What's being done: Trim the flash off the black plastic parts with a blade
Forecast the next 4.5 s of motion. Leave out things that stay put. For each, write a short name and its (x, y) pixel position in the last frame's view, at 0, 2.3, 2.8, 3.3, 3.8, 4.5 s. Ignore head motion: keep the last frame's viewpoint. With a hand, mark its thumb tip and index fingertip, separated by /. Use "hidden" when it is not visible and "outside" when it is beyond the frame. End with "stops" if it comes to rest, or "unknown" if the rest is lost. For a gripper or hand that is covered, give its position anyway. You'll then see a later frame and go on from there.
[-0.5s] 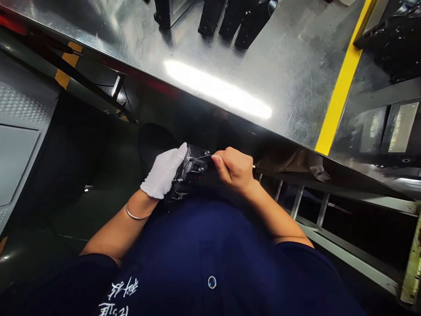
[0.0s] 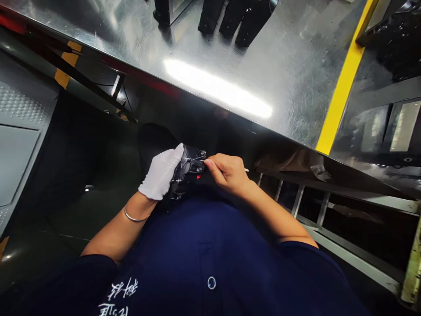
black ribbed plastic part: (187, 170) (291, 2) outside stops
black ribbed plastic part with pale strip: hidden outside outside (355, 114) (253, 100) (257, 85)
thin metal trimming blade: (205, 160) hidden hidden hidden (267, 149) (296, 109)
right hand: (207, 163)/(211, 170) outside outside (344, 134)/(331, 135) (266, 130)/(252, 126) (291, 81)/(277, 89)

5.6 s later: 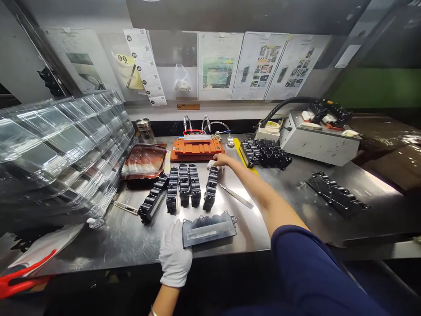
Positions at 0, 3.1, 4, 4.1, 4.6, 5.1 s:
black ribbed plastic part with pale strip: hidden (215, 233) (215, 239) (221, 242) (216, 244) (215, 249)
folded white wiping cloth: (212, 164) (200, 247) (227, 222) (201, 241) (232, 234) (255, 228)
right hand: (211, 165)/(214, 163) (204, 258)/(208, 240) (219, 234)/(223, 220) (201, 249)/(204, 232) (229, 244)/(234, 229) (250, 233)/(255, 221)

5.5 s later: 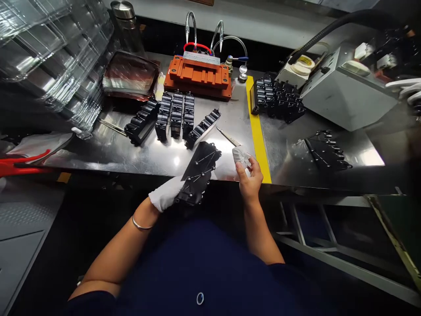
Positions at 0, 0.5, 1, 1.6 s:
black ribbed plastic part with pale strip: (199, 173) (182, 184) (180, 189) (181, 186)
folded white wiping cloth: (241, 159) (202, 157) (189, 169) (242, 75)
left hand: (197, 180)/(203, 175) (180, 197)/(190, 193) (181, 201)/(188, 198) (182, 198)/(190, 190)
right hand: (237, 164)/(243, 155) (200, 170)/(200, 158) (191, 179)/(187, 166) (240, 80)/(246, 72)

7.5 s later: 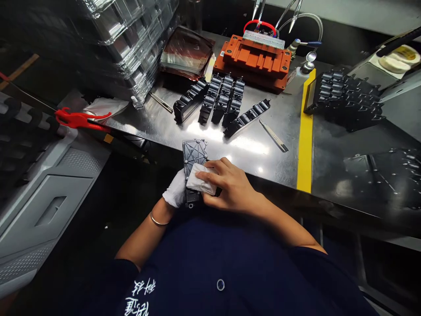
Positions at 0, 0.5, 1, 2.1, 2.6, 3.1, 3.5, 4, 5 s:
black ribbed plastic part with pale strip: (195, 170) (197, 175) (199, 180) (191, 163) (188, 169) (192, 154) (206, 165) (219, 184) (247, 166)
folded white wiping cloth: (202, 179) (189, 199) (203, 154) (214, 156) (234, 132) (259, 90) stops
right hand: (203, 193)/(196, 174) (187, 211)/(183, 191) (201, 168)/(198, 150) (210, 179)/(207, 162) (234, 140)/(237, 123) (258, 93)/(260, 84) (231, 172)/(227, 156) (226, 195)/(223, 176) (267, 157)/(254, 162)

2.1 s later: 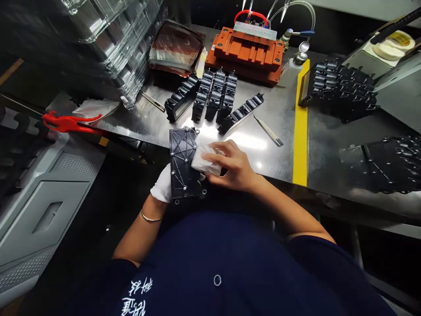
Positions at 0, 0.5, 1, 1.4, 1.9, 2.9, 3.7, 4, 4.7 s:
black ribbed plastic part with pale strip: (185, 163) (182, 170) (186, 154) (201, 165) (213, 183) (242, 163) (249, 173) (246, 166) (233, 164)
folded white wiping cloth: (207, 155) (227, 129) (252, 85) (251, 87) (251, 87) (251, 87) (251, 87) (251, 87) hidden
left hand: (187, 156)/(193, 157) (191, 164)/(196, 166) (192, 150)/(194, 148) (206, 161)/(209, 157) (216, 187)/(219, 178) (229, 179)/(225, 168) (234, 177)/(231, 185) (229, 175)/(227, 185) (215, 166)/(213, 177)
right hand: (204, 179)/(201, 162) (227, 138)/(229, 120) (251, 88)/(254, 79) (225, 170)/(221, 154) (221, 194)/(217, 175) (260, 154)/(249, 159) (272, 162)/(260, 173) (276, 153)/(260, 165) unknown

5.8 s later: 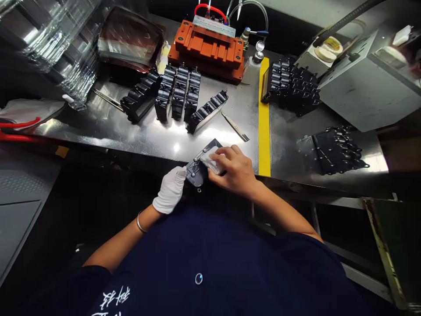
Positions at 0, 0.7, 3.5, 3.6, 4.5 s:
folded white wiping cloth: (212, 160) (201, 183) (210, 161) (233, 151) (232, 139)
right hand: (207, 173)/(207, 162) (202, 192)/(202, 179) (210, 170)/(213, 159) (223, 161)/(227, 151) (232, 139)/(231, 130)

